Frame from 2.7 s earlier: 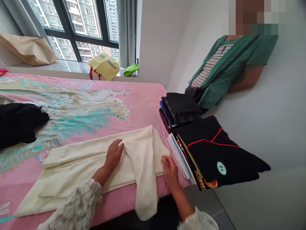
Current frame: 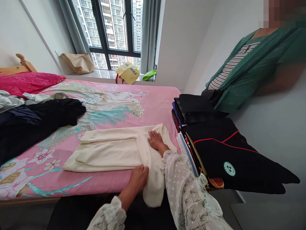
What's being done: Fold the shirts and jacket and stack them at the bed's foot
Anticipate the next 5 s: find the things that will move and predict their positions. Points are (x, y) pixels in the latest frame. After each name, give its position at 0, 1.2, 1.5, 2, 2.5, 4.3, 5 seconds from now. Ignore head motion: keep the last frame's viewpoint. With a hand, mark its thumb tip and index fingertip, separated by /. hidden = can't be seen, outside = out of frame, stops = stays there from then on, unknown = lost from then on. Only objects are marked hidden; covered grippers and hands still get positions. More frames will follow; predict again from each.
left hand: (147, 167)/(145, 174) (144, 206)/(149, 207) (141, 211)/(147, 204) outside/(153, 226) outside/(147, 212) (89, 142)/(86, 146) (87, 141)/(88, 138)
right hand: (149, 137)/(149, 132) (146, 140)/(147, 137) (161, 151)/(161, 144) (148, 167)/(144, 160) outside/(147, 221) (142, 152)/(140, 149) (151, 144)/(149, 141)

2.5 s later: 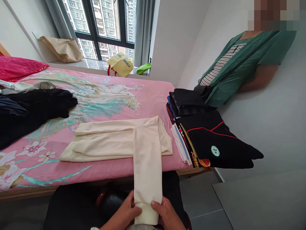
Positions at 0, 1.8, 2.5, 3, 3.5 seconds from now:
cream sweatshirt with blue print: (120, 141) (122, 141) (122, 141) (121, 143) (114, 143)
left hand: (139, 216)/(146, 193) (85, 134)/(83, 138) (83, 133)/(84, 131) (99, 139)/(100, 133) (124, 137)/(125, 129)
right hand: (154, 203)/(147, 199) (139, 142)/(138, 140) (148, 135)/(146, 132) (155, 123)/(154, 124) (148, 122)/(148, 122)

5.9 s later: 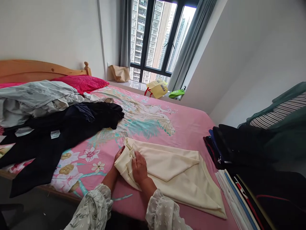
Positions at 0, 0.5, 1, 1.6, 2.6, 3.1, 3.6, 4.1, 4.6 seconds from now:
cream sweatshirt with blue print: (167, 171) (179, 174) (179, 174) (178, 176) (189, 170) (202, 173) (206, 173) (204, 175) (201, 175)
right hand: (134, 159)/(135, 152) (159, 160)/(151, 152) (165, 161)/(161, 156) (148, 151)/(149, 145) unknown

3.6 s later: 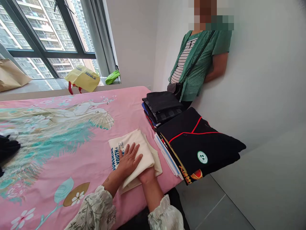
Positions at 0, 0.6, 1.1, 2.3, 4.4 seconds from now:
cream sweatshirt with blue print: (135, 157) (134, 161) (135, 161) (130, 166) (123, 177)
left hand: (141, 155)/(139, 145) (123, 142)/(123, 139) (122, 140)/(116, 144) (129, 157)/(131, 148) (127, 184)/(133, 171)
right hand: (147, 153)/(138, 150) (140, 173)/(137, 171) (116, 189)/(120, 191) (135, 158)/(138, 147) (123, 193)/(120, 185)

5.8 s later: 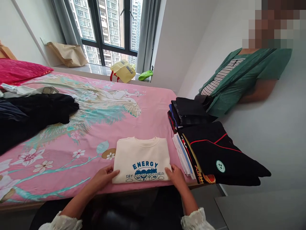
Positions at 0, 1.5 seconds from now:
left hand: (121, 169)/(119, 171) (120, 150)/(118, 151)

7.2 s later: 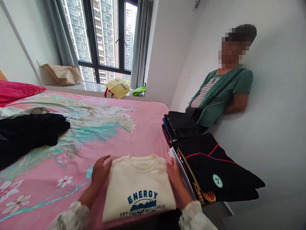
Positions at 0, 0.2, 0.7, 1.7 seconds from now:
left hand: (118, 160)/(116, 157) (134, 183)/(135, 168) (135, 190)/(131, 172) (127, 174)/(122, 162)
right hand: (166, 161)/(168, 157) (155, 176)/(160, 164) (145, 189)/(150, 171) (148, 173)/(156, 162)

